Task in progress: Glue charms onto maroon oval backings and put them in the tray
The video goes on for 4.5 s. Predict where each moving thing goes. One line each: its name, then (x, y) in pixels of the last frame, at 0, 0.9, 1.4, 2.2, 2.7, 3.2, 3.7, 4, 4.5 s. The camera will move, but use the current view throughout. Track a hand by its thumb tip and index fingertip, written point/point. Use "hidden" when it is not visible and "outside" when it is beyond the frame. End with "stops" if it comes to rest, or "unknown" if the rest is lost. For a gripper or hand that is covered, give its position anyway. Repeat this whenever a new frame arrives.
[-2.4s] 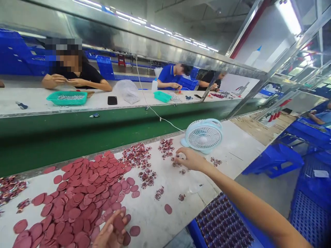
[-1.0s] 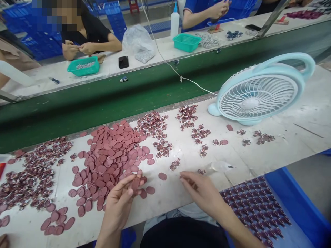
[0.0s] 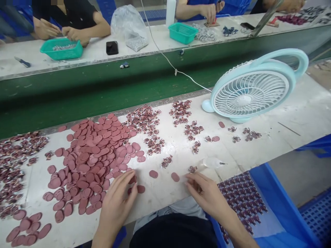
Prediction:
maroon and silver charm: (169, 160) (169, 160) (169, 160) (169, 160) (171, 159) (176, 167) (164, 199) (167, 198) (169, 196)
maroon oval backing: hidden (173, 186) (172, 196) (169, 213) (157, 204) (153, 198) (162, 204) (164, 203) (167, 201)
left hand: (135, 186)/(136, 172) (176, 188)/(177, 181) (175, 195)/(170, 188) (166, 210)/(167, 214) (158, 210)/(158, 194) (152, 202)/(152, 190) (160, 206)/(159, 194) (164, 205)/(163, 206) (166, 206)/(166, 207)
right hand: (188, 182)/(184, 179) (189, 189)/(185, 185) (177, 199)/(173, 200) (174, 212)/(169, 216) (171, 157)/(172, 156) (180, 167)/(176, 168) (164, 205)/(164, 201) (166, 203)/(163, 200) (170, 205)/(168, 200)

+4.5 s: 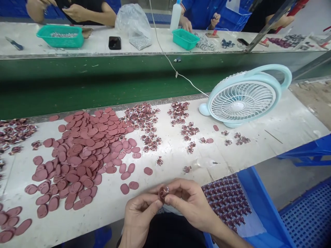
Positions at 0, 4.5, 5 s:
clear glue bottle: (205, 163) hidden (194, 196)
left hand: (160, 200)/(160, 202) (159, 191)/(161, 183) (162, 191)/(163, 183)

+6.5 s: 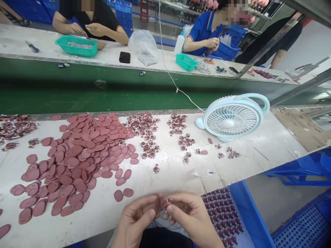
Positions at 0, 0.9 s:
left hand: (158, 206)/(156, 198) (162, 206)/(160, 214)

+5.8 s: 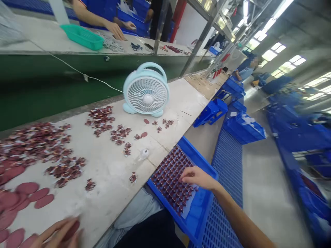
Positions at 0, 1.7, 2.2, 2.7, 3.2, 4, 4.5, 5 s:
maroon and silver charm: (90, 185) (90, 185) (90, 185) (90, 185) (89, 193) (87, 210) (90, 210) (90, 210)
maroon oval backing: hidden hidden hidden hidden outside (63, 224) (68, 223) (68, 223)
right hand: (180, 181)/(179, 181) (195, 189)/(196, 186) (193, 187)/(195, 184) (148, 182)/(151, 187) (93, 184)/(93, 184) (62, 223)/(61, 222) (60, 227)/(63, 225) (63, 229)/(65, 223)

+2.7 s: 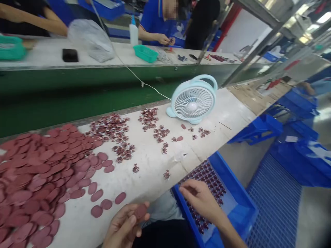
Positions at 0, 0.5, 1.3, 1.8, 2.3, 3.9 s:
maroon and silver charm: (136, 168) (135, 175) (135, 188) (136, 189) (137, 189) (226, 208)
maroon oval backing: hidden (114, 209) (125, 191) (127, 192) (128, 191) (226, 210)
right hand: (180, 185)/(181, 191) (138, 169)/(137, 169) (126, 189)/(124, 189) (126, 192)/(126, 191) (128, 194)/(128, 191) (224, 209)/(226, 207)

